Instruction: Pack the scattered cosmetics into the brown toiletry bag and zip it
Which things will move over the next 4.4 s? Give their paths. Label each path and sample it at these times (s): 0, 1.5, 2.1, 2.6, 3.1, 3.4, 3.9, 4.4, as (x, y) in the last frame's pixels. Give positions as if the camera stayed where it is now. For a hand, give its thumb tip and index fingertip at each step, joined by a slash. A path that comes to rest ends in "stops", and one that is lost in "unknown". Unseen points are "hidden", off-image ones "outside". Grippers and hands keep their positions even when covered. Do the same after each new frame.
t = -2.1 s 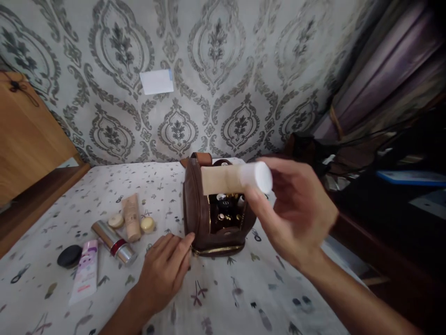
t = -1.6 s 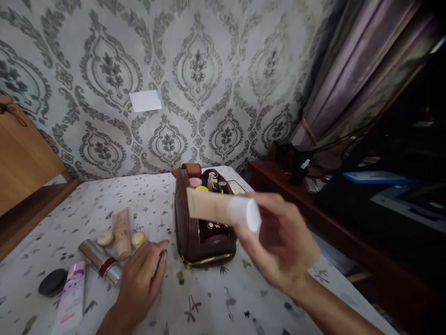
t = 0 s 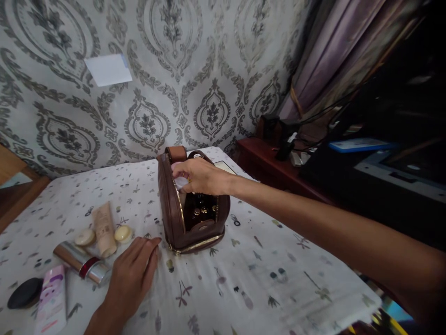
beige tube with white cap: (181, 188) (188, 194) stops
small pale yellow jar: (123, 234) (123, 234) (123, 234) (120, 234) (127, 250) (128, 251) (126, 253) (125, 254)
left hand: (156, 250)/(163, 243) (160, 251)/(167, 246) (106, 229)/(112, 224) (120, 240)/(123, 231) (123, 259)/(132, 241) (125, 251)/(118, 257) (125, 264)/(131, 236) (126, 259)/(132, 248)
right hand: (183, 190)/(176, 185) (193, 196)/(182, 192) (149, 261)/(150, 269) (126, 252)/(129, 242) (131, 246)/(128, 253) (124, 257)/(126, 250) (128, 250)/(127, 257) (128, 252)/(127, 261)

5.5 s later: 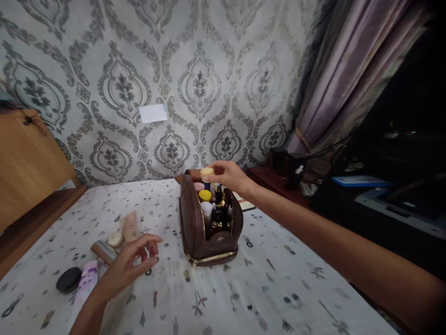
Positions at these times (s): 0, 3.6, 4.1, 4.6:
small pale yellow jar: (207, 174) (207, 188) stops
right hand: (202, 179)/(206, 175) outside outside unknown

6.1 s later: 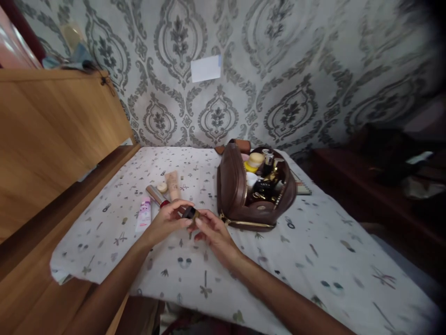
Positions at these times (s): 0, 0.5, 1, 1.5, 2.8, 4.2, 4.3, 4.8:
round black-lidded jar: (190, 213) (194, 215) (242, 168) (260, 164) stops
left hand: (192, 219)/(194, 206) (195, 221)/(198, 205) (248, 172)/(247, 157) (268, 167)/(260, 163) (258, 152)/(254, 152) (162, 184)/(161, 180) (165, 187)/(164, 183) (167, 187)/(165, 187)
right hand: (195, 219)/(193, 215) (203, 222)/(200, 216) (206, 237)/(192, 230) (203, 249)/(192, 239) (200, 249)/(191, 240) (197, 228)/(191, 233) stops

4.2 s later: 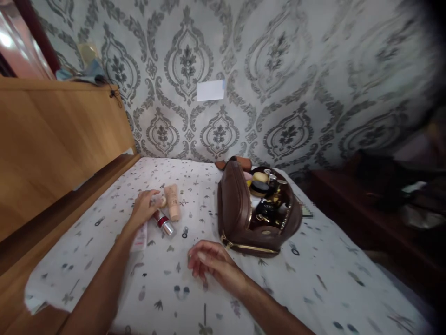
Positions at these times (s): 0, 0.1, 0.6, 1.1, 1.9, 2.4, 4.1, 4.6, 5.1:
round black-lidded jar: (260, 188) (260, 188) (260, 188) (260, 188) (260, 188) (260, 188) (257, 158) (249, 169) (248, 174)
small pale yellow jar: (160, 200) (160, 200) (161, 202) (189, 210) (202, 234) stops
left hand: (160, 199)/(159, 194) (163, 202)/(162, 197) (165, 202)/(162, 201) (182, 207)/(184, 200) (202, 240)/(205, 228) (202, 245)/(209, 232) (198, 240)/(203, 231) stops
right hand: (197, 253)/(189, 257) (197, 254)/(189, 257) (200, 255)/(190, 256) (206, 244)/(192, 238) (207, 238)/(201, 235) (206, 239)/(203, 235) (257, 166)/(260, 163) (250, 175)/(256, 172) (246, 169)/(261, 170)

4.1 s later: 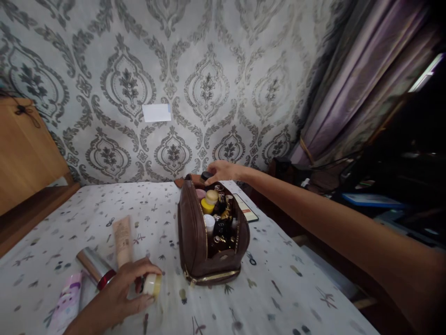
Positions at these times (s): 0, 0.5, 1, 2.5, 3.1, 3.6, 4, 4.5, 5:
round black-lidded jar: (206, 176) (201, 187) (201, 192) (202, 188) stops
small pale yellow jar: (152, 285) (154, 289) (154, 288) (167, 280) (167, 283) (164, 284) (163, 290) (229, 214) (215, 206)
left hand: (151, 294)/(159, 275) (150, 299)/(160, 277) (152, 298)/(161, 278) (162, 297)/(169, 267) (162, 292)/(163, 277) (160, 293)/(162, 271) (160, 299)/(160, 273) (162, 302)/(165, 292) (172, 328)/(173, 326)
right hand: (207, 184)/(210, 180) (203, 194)/(208, 189) (198, 188)/(212, 187) (159, 296)/(164, 275) (162, 295)/(162, 277) (157, 301)/(163, 279) (155, 318)/(159, 266) (223, 226)/(227, 208) (213, 212)/(214, 207)

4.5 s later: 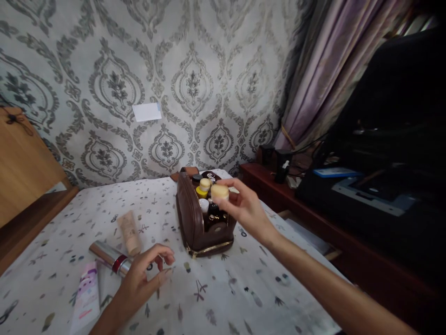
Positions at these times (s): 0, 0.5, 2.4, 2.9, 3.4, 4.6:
round black-lidded jar: (197, 178) (197, 178) (194, 175) (195, 172) (201, 154) (152, 256)
small pale yellow jar: (220, 194) (208, 191) stops
left hand: (171, 266)/(173, 259) (181, 285)/(182, 284) (170, 277)/(170, 273) outside unknown
right hand: (213, 199)/(216, 187) (206, 195)/(207, 190) (187, 169)/(181, 180) (186, 176)/(192, 174) (196, 156)/(196, 150) (150, 267)/(145, 244)

